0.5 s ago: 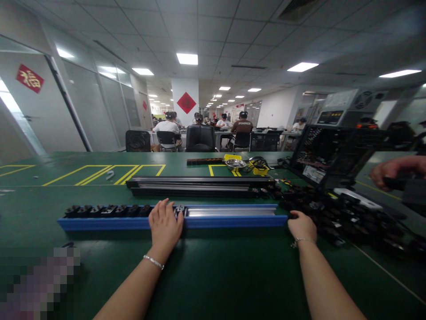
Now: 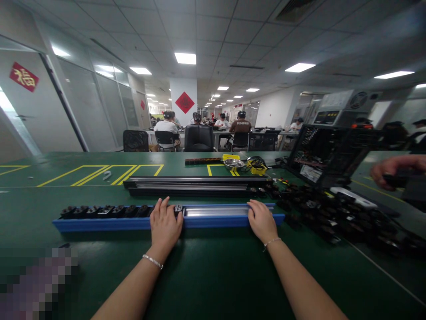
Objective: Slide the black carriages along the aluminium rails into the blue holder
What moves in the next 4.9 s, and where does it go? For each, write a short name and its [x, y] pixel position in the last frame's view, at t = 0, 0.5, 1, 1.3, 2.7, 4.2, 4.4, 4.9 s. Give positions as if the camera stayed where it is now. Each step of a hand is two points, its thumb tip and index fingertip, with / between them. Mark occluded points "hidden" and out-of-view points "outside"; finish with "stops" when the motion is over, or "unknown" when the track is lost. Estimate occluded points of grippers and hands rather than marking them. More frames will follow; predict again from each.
black plastic carriage: [179, 210] [182, 210] [185, 211] [186, 210] [191, 211] [196, 210] [197, 210] [200, 210]
left hand: [180, 213]/[176, 206] [183, 213]/[180, 207] [185, 213]/[180, 210] [186, 214]/[181, 214] [187, 216]/[187, 216] [191, 220]/[193, 215] [191, 221]/[193, 215] [193, 225]/[197, 214]

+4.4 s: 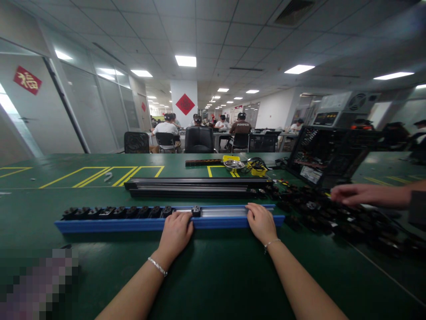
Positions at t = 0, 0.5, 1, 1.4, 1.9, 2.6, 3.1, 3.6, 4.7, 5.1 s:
black plastic carriage: [197, 212] [201, 212] [202, 212] [204, 211] [206, 211] [209, 211] [211, 211] [213, 210] [217, 210] [219, 210]
left hand: [192, 222]/[193, 216] [194, 226]/[197, 215] [195, 227]/[199, 215] stops
right hand: [251, 211]/[245, 207] [251, 211]/[245, 208] [249, 211]/[243, 207] [227, 220]/[220, 212] [221, 226]/[210, 215] [221, 225]/[211, 216] [223, 224]/[213, 216] [226, 223]/[215, 216] [228, 223]/[219, 216] [229, 222]/[221, 217]

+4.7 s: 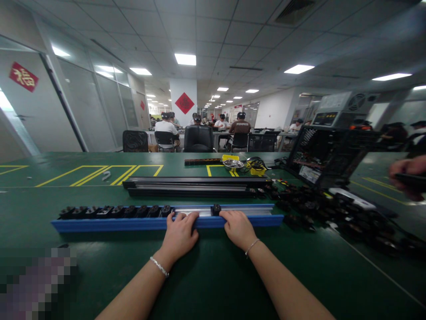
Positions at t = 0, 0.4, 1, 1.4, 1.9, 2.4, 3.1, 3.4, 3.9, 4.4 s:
black plastic carriage: [216, 210] [218, 210] [220, 210] [221, 209] [224, 209] [227, 210] [229, 209] [230, 209] [233, 209] [236, 209]
right hand: [228, 222]/[218, 215] [229, 221]/[220, 216] [222, 215]/[226, 212] [220, 212]/[223, 207] [222, 211]/[225, 207] [224, 211]/[226, 209] [228, 211]/[229, 209] [228, 211]/[230, 209] [231, 211]/[233, 211] [234, 210]/[236, 210]

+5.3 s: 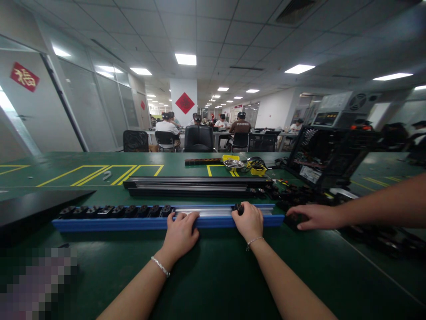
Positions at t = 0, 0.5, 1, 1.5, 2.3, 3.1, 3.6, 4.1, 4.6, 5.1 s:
black plastic carriage: [240, 209] [241, 209] [243, 209] [244, 208] [246, 208] [247, 208] [249, 208] [250, 208] stops
right hand: [237, 210]/[239, 210] [239, 210]/[241, 209] [241, 210]/[243, 210] [241, 210]/[244, 210] [244, 210]/[246, 210] [245, 210]/[245, 207] [247, 210]/[248, 207] [248, 210]/[248, 207] [249, 210]/[250, 207] [251, 210]/[252, 206]

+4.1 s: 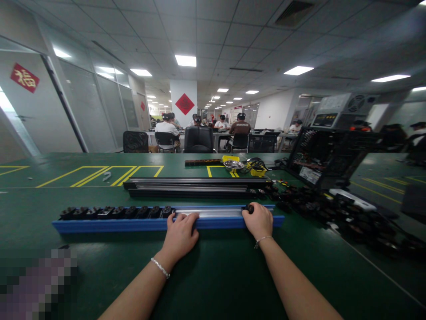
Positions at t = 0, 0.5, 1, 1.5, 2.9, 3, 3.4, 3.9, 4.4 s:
black plastic carriage: [250, 209] [252, 209] [254, 208] [255, 208] [258, 209] [259, 209] [260, 209] [262, 209] [266, 209]
right hand: [248, 211]/[248, 208] [249, 211]/[250, 208] [251, 211]/[252, 207] [252, 211]/[253, 207] [255, 211]/[256, 207] [255, 211]/[256, 208] [257, 211]/[257, 207] [258, 211]/[260, 207] [263, 211]/[265, 206]

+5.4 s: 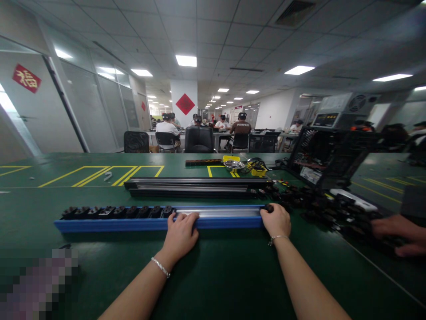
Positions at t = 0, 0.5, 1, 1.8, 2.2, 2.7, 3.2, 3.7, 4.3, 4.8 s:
black plastic carriage: [270, 209] [273, 209] [276, 210] [281, 210] [285, 209] [300, 216] [298, 214] [293, 218] stops
left hand: [194, 228]/[200, 216] [194, 228]/[200, 216] [194, 228]/[200, 217] [194, 228]/[200, 217] [194, 228]/[200, 216] [194, 228]/[200, 217] [189, 221]/[192, 214] [168, 209]/[161, 210] [172, 211]/[164, 211] [174, 211]/[167, 212]
right hand: [266, 211]/[269, 206] [268, 210]/[276, 209] [270, 210]/[278, 209] [274, 210]/[281, 210] [279, 210]/[287, 211] [290, 214]/[300, 216] [292, 211]/[297, 211] [252, 208]/[252, 213] stops

